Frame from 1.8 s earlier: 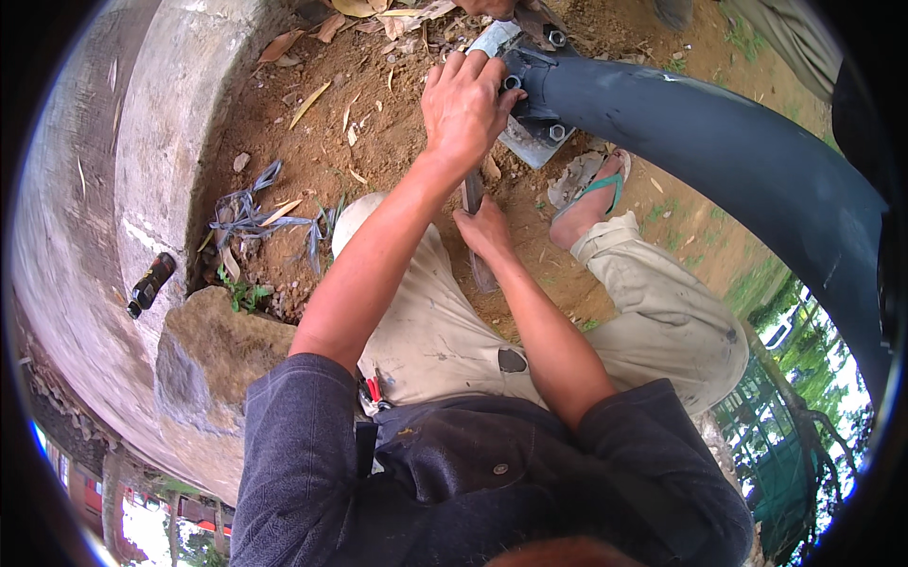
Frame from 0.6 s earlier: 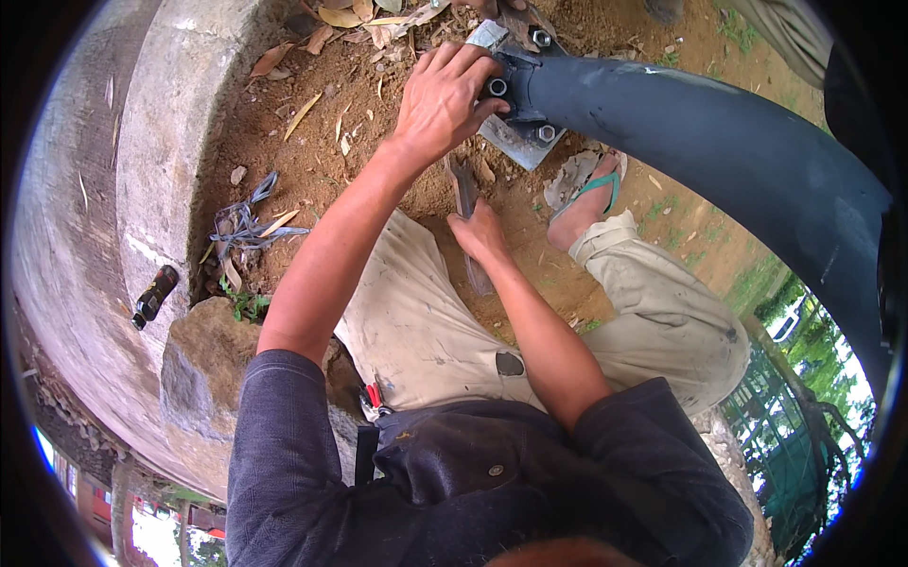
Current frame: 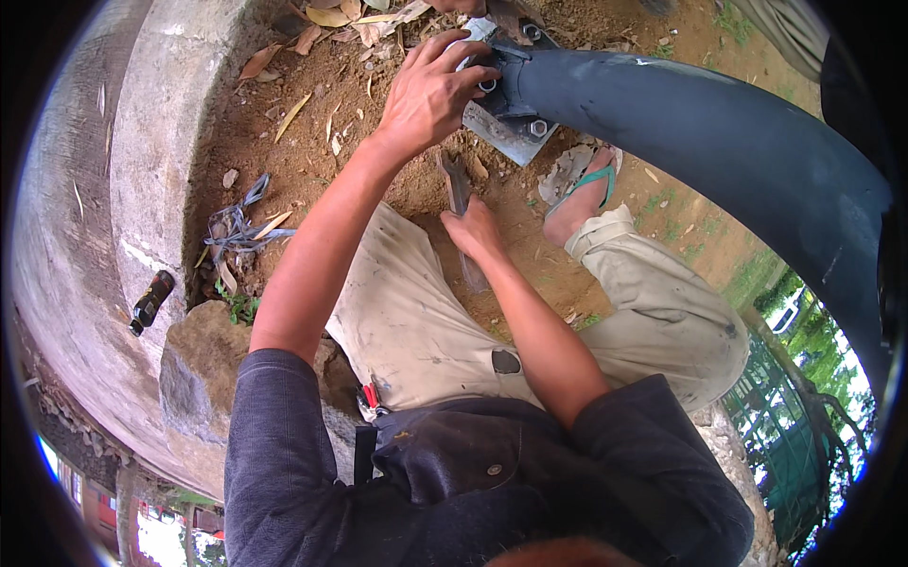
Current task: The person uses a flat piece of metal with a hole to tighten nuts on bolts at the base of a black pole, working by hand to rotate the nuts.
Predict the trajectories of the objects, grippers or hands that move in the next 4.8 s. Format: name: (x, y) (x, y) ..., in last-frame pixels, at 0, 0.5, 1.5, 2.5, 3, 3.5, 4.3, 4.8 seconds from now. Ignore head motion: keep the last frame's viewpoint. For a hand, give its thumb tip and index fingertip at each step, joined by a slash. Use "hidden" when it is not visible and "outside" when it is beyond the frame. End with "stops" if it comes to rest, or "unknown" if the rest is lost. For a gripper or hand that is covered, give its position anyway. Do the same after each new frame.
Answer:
left hand: (485, 96)/(496, 67) (493, 97)/(494, 66) (492, 93)/(490, 71) (449, 137)/(409, 108) (491, 91)/(478, 66) (481, 89)/(493, 66) stops
right hand: (448, 213)/(467, 205) (450, 211)/(468, 204) (447, 212)/(467, 204) (454, 177)/(453, 196) (448, 180)/(470, 185) stops

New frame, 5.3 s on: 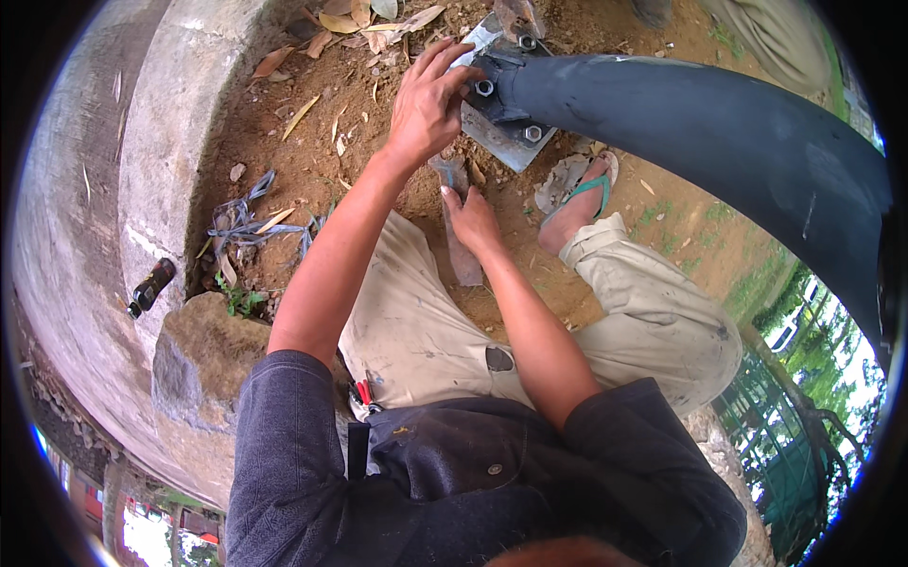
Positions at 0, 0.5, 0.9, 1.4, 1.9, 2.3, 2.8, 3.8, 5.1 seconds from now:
flat rusty metal wrench with blue stripe: (457, 220) (460, 220) (438, 199) (412, 146) (414, 120) (418, 82) (406, 140) (410, 95) (419, 98)
left hand: (478, 95)/(477, 73) (488, 96)/(492, 74) (426, 173)/(392, 147) (376, 171)/(368, 175) (375, 137)/(362, 138) (375, 64)/(361, 60) (383, 177)/(358, 166) (367, 96)/(359, 91) (381, 101)/(364, 106)
right hand: (445, 187)/(467, 194) (446, 187)/(471, 190) (442, 167)/(428, 171) (417, 147)/(416, 138) (416, 122)/(418, 110) (408, 79)/(395, 74) (406, 143)/(400, 144) (404, 91)/(390, 90) (407, 99)/(395, 100)

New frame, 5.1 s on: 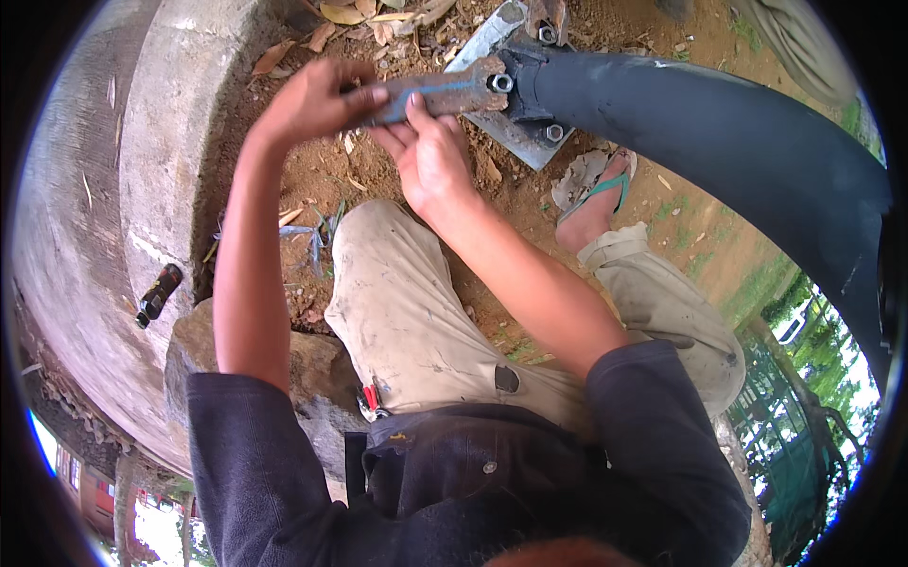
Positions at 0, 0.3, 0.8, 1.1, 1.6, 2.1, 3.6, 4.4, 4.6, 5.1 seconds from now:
flat rusty metal wrench with blue stripe: (426, 96) (454, 152) (451, 151) (409, 107) (421, 42) (446, 163) (404, 68) (461, 161) (455, 152) (394, 42)
left hand: (384, 101)/(367, 106) (427, 176)/(415, 184) (435, 189)/(420, 183) (367, 113)/(360, 98) (390, 27)/(389, 20) (428, 193)/(414, 192) (369, 42)/(353, 53) (458, 210)/(441, 203) (437, 188)/(429, 186) (367, 16)/(356, 25)
right hand: (413, 98)/(400, 98) (461, 148)/(450, 150) (462, 145)/(451, 143) (415, 102)/(397, 102) (425, 40)/(411, 34) (466, 146)/(447, 157) (419, 61)/(402, 57) (483, 142)/(461, 153) (474, 135)/(453, 146) (410, 49)/(385, 52)

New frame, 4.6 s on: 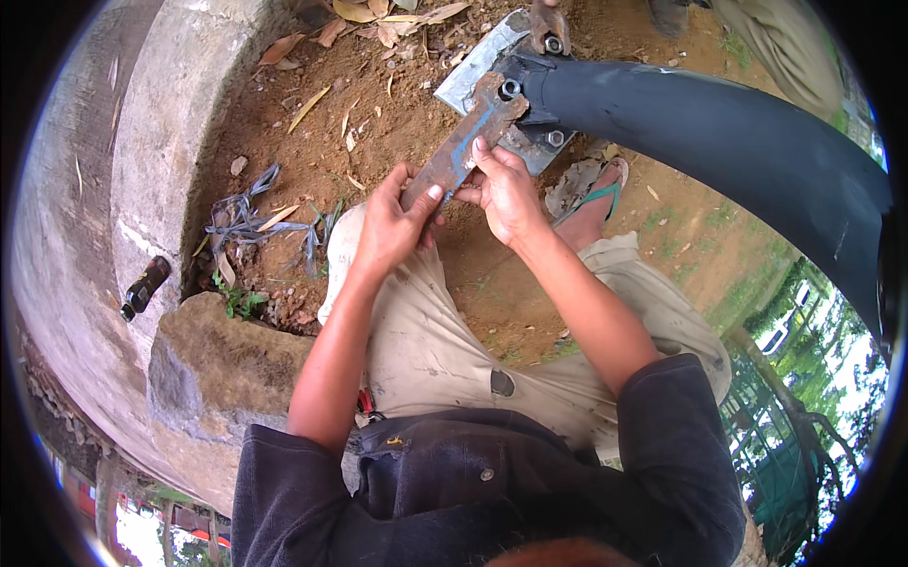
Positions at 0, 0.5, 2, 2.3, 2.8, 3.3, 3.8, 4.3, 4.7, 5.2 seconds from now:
flat rusty metal wrench with blue stripe: (461, 152) (413, 38) (446, 144) (447, 140) (430, 89) (440, 141) (438, 138) (403, 82) (452, 152) (423, 63)
left hand: (443, 187)/(433, 185) (390, 10)/(376, 18) (420, 173)/(410, 171) (417, 160)/(408, 162) (397, 80)/(381, 82) (408, 170)/(400, 179) (406, 159)/(396, 158) (352, 91)/(347, 100) (428, 183)/(421, 187) (396, 44)/(389, 48)
right hand: (481, 136)/(459, 146) (428, 47)/(402, 48) (471, 134)/(452, 144) (467, 133)/(449, 144) (439, 87)/(416, 93) (455, 138)/(436, 152) (450, 133)/(430, 145) (410, 85)/(387, 100) (467, 145)/(452, 159) (431, 72)/(414, 73)

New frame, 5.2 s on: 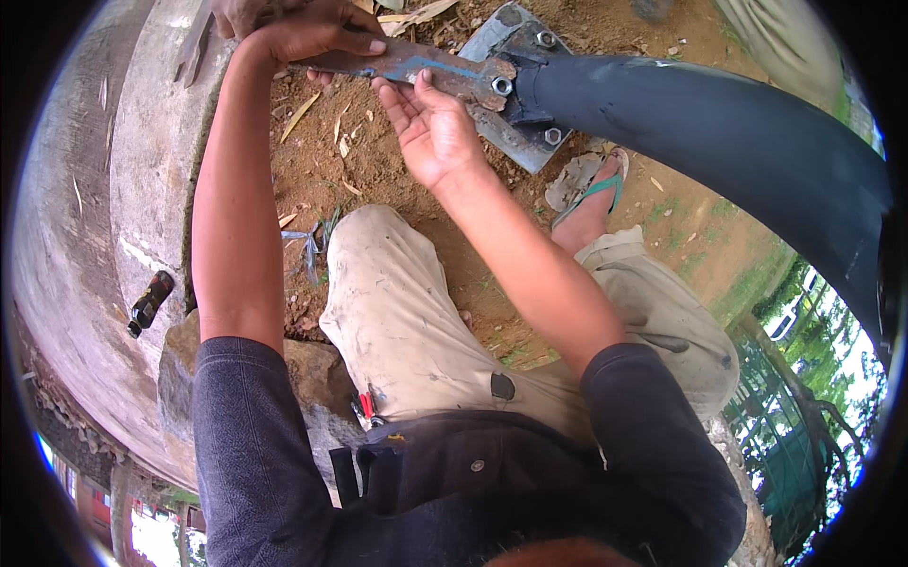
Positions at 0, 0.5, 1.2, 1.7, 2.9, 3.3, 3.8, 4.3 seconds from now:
flat rusty metal wrench with blue stripe: (414, 65) (433, 144) (410, 83) (434, 144) (408, 83) (445, 148) (443, 142) (410, 124)
left hand: (384, 47)/(379, 51) (403, 172)/(398, 171) (372, 68)/(364, 68) (397, 172)/(395, 171) (369, 69)/(367, 71) (413, 178)/(408, 177) (407, 163)/(403, 156) (363, 130)/(358, 135)
right hand: (423, 74)/(405, 76) (449, 142)/(433, 155) (421, 89)/(399, 96) (446, 143)/(431, 159) (417, 82)/(394, 90) (459, 146)/(446, 162) (455, 138)/(438, 151) (417, 126)/(400, 136)

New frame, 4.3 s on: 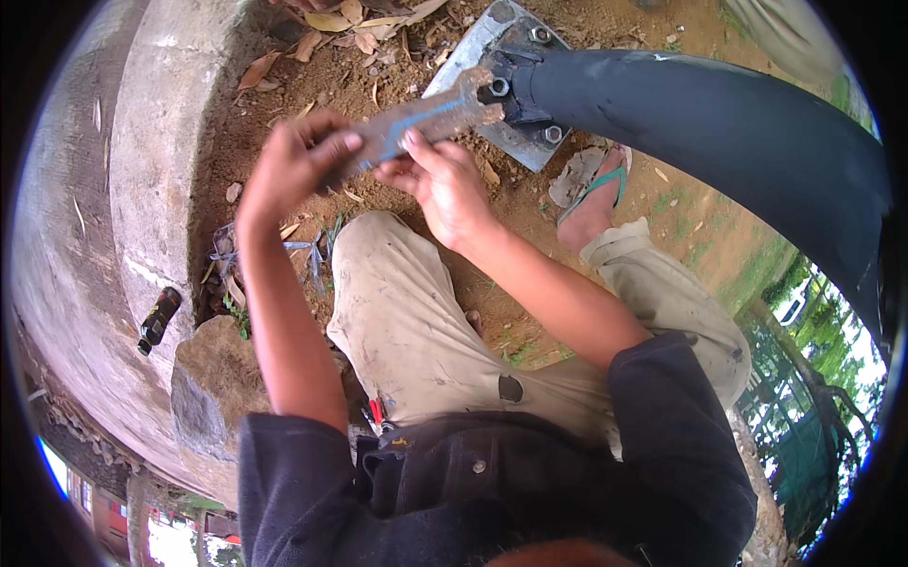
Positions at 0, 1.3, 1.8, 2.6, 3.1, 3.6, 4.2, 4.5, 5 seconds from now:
flat rusty metal wrench with blue stripe: (409, 128) (437, 154) (460, 161) (448, 150) (417, 124) (442, 155) (443, 150) (400, 85) (405, 139)
left hand: (361, 136)/(356, 140) (410, 190)/(403, 179) (444, 202)/(434, 188) (417, 186)/(412, 179) (378, 136)/(376, 129) (418, 196)/(406, 179) (420, 188)/(409, 172) (366, 81)/(368, 70) (374, 175)/(371, 162)
right hand: (416, 130)/(399, 140) (450, 147)/(438, 161) (477, 151)/(466, 167) (461, 145)/(449, 160) (423, 120)/(408, 128) (454, 149)/(444, 163) (456, 146)/(442, 160) (413, 83)/(402, 89) (412, 140)/(402, 154)

